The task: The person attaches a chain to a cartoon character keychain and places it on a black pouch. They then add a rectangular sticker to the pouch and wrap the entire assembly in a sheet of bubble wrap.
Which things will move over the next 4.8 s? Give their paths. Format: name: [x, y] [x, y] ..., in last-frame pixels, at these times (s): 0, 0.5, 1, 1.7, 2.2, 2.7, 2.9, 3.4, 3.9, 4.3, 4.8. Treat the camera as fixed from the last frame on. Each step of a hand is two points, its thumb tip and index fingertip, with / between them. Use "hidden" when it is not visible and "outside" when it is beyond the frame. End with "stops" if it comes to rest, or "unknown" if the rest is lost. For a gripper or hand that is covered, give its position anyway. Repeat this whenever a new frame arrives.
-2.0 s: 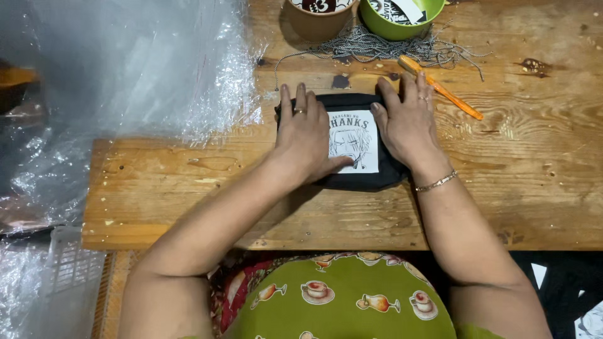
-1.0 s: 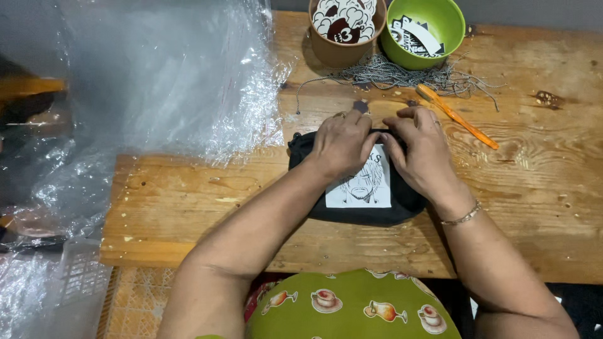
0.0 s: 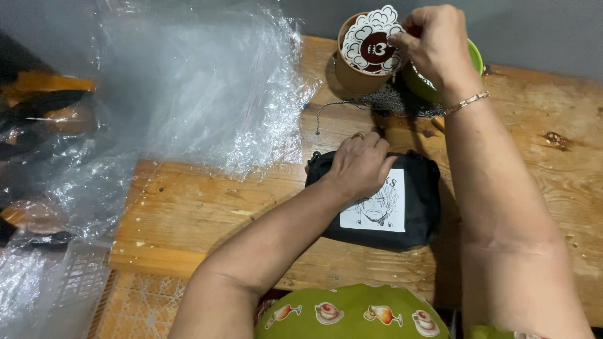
skull and crossbones keychain tag: [375, 48] [418, 101] [387, 172] [378, 191] [376, 190] [377, 190] [377, 190] [379, 188] [385, 188] [379, 192] [378, 193]
silver ball chain: hidden hidden hidden hidden hidden hidden [413, 102] [503, 123] [399, 166] [412, 169] [418, 182]
left hand: [393, 158]/[382, 154] [382, 133]/[387, 141] [398, 174]/[400, 145] [389, 187]/[397, 174] [386, 184]/[392, 176] [388, 184]/[393, 174] [385, 182]/[393, 175] [390, 183]/[399, 172] [396, 184]/[404, 183] [399, 184]/[398, 184] [394, 179]/[391, 183]
right hand: [390, 38]/[400, 32] [451, 103]/[447, 95] [416, 147]/[410, 138] [416, 158]/[414, 154] [400, 105]/[397, 103] [402, 104]/[403, 103] [412, 100]/[420, 105] [513, 130]/[515, 123] [405, 155]/[402, 146] [428, 158]/[426, 148] [440, 179]/[437, 176]

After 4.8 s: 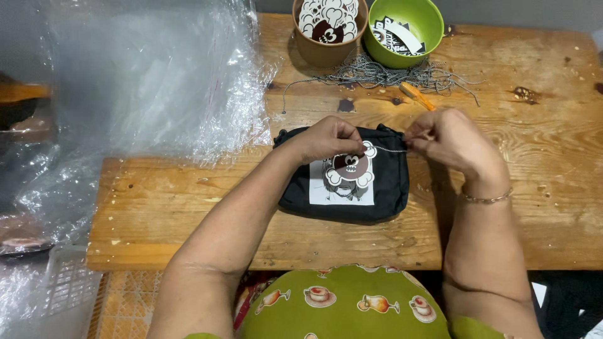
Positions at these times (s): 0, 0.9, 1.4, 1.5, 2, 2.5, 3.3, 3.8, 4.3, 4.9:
skull and crossbones keychain tag: [351, 165] [362, 142] [360, 139] [362, 138] [368, 126] [367, 127] [367, 125] [372, 140] [374, 143] [373, 147]
silver ball chain: [388, 149] [383, 127] [374, 121] [372, 119] [374, 115] [374, 115] [373, 112] [371, 118] [374, 118] [366, 119]
left hand: [364, 149]/[362, 153] [360, 135]/[359, 104] [364, 126]/[365, 107] [366, 125]/[368, 105] [362, 123]/[364, 98] [366, 119]/[372, 101] [369, 121]/[370, 101] [365, 111]/[370, 115] [373, 122]/[375, 118] [367, 115]/[369, 118]
right hand: [408, 143]/[406, 141] [389, 126]/[386, 121] [382, 123]/[372, 117] [376, 124]/[372, 116] [379, 118]/[381, 119] [378, 118]/[383, 119] [376, 111]/[381, 109] [372, 121]/[372, 116] [378, 121]/[378, 112] [369, 125]/[370, 120]

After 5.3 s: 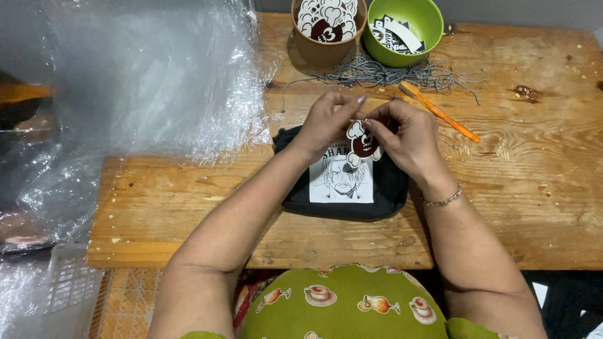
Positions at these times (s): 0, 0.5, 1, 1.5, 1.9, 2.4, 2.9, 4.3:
skull and crossbones keychain tag: [365, 144] [360, 145] [362, 146] [362, 144] [366, 144] [367, 145] [357, 154] [369, 154]
silver ball chain: [363, 115] [359, 121] [361, 122] [362, 119] [366, 121] [369, 126] [355, 130] [367, 122]
left hand: [358, 104]/[355, 102] [359, 118]/[357, 102] [363, 116]/[359, 102] [358, 113]/[358, 95] [363, 113]/[361, 95] [367, 119]/[359, 128] [353, 106]/[346, 116] [362, 115]/[359, 118]
right hand: [367, 122]/[368, 117] [362, 125]/[365, 119] [364, 127]/[363, 120] [362, 126]/[362, 112] [363, 128]/[363, 121] [367, 131]/[366, 123] [353, 136]/[354, 118] [376, 114]/[371, 121]

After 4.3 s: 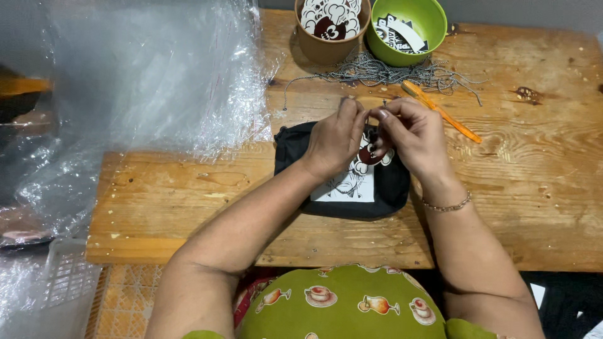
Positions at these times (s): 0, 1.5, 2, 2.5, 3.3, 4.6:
black pouch with white printed patch: [342, 170] [313, 166] [314, 168] [311, 168] [314, 167] [318, 169]
skull and crossbones keychain tag: [370, 153] [379, 187] [377, 183] [364, 181] [367, 179] [370, 180]
silver ball chain: [369, 121] [358, 140] [354, 136] [344, 140] [347, 141] [356, 136]
left hand: [365, 113]/[361, 116] [347, 122]/[347, 118] [353, 115]/[342, 122] [345, 114]/[337, 117] [346, 114]/[337, 124] [358, 123]/[347, 120]
right hand: [378, 112]/[373, 119] [361, 148]/[360, 152] [356, 146]/[356, 149] [345, 144]/[344, 150] [345, 142]/[347, 147] [348, 144]/[350, 148]

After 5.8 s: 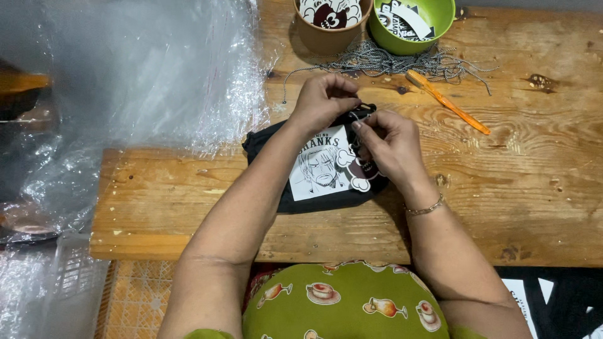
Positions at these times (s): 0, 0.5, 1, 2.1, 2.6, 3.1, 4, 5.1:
black pouch with white printed patch: [316, 163] [313, 165] [309, 165] [308, 167] [306, 171] [306, 171] [306, 174] [305, 178]
skull and crossbones keychain tag: [362, 168] [379, 168] [374, 168] [375, 166] [384, 176] [386, 169] stops
silver ball chain: [357, 118] [360, 114] [356, 116] [362, 113] [355, 124] [356, 121] [361, 132] [363, 133]
left hand: [358, 104]/[357, 88] [356, 107]/[360, 88] [345, 115]/[359, 96] [352, 121]/[360, 113] [346, 125]/[357, 110] [343, 125]/[346, 89] [336, 122]/[340, 123] [331, 128]/[340, 130]
right hand: [356, 127]/[357, 132] [364, 126]/[365, 130] [361, 127]/[367, 130] [362, 121]/[367, 128] [356, 139]/[359, 142] [355, 132]/[361, 137] [358, 127]/[361, 132] [359, 124]/[362, 128]

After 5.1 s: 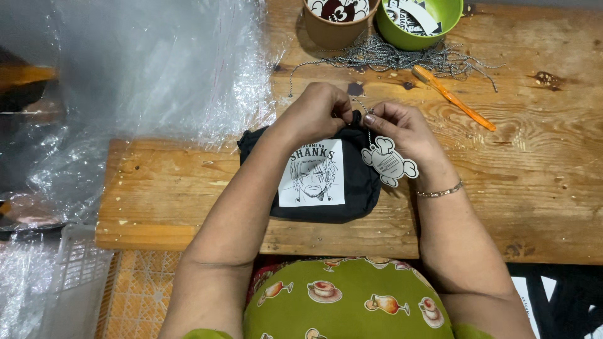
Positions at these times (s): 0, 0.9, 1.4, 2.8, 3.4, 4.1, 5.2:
skull and crossbones keychain tag: [389, 162] [386, 159] [388, 153] [383, 152] [391, 151] [383, 161] [379, 170]
silver ball chain: [368, 128] [370, 113] [380, 106] [377, 104] [378, 105] [373, 113] [367, 135]
left hand: [337, 123]/[346, 124] [343, 130]/[345, 139] [364, 131]/[361, 128] [370, 135]/[359, 144] [369, 131]/[364, 136] [356, 107]/[354, 113] [346, 110]/[346, 115]
right hand: [365, 119]/[367, 123] [365, 112]/[368, 117] [377, 107]/[379, 114] [373, 109]/[374, 114] [375, 108]/[377, 115] [371, 112]/[376, 113] [364, 127]/[366, 127]

